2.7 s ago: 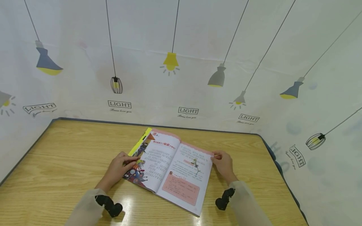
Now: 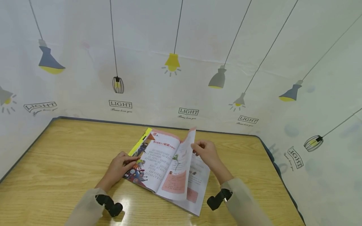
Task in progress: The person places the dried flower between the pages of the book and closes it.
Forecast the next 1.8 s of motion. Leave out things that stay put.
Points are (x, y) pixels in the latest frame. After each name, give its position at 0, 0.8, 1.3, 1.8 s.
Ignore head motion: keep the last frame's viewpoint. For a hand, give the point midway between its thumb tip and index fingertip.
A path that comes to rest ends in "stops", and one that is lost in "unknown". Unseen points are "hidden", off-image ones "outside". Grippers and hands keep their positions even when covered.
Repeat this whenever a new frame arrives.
left hand: (140, 157) (140, 157) (142, 155) (148, 144)
right hand: (192, 145) (175, 133) (167, 131) (165, 131)

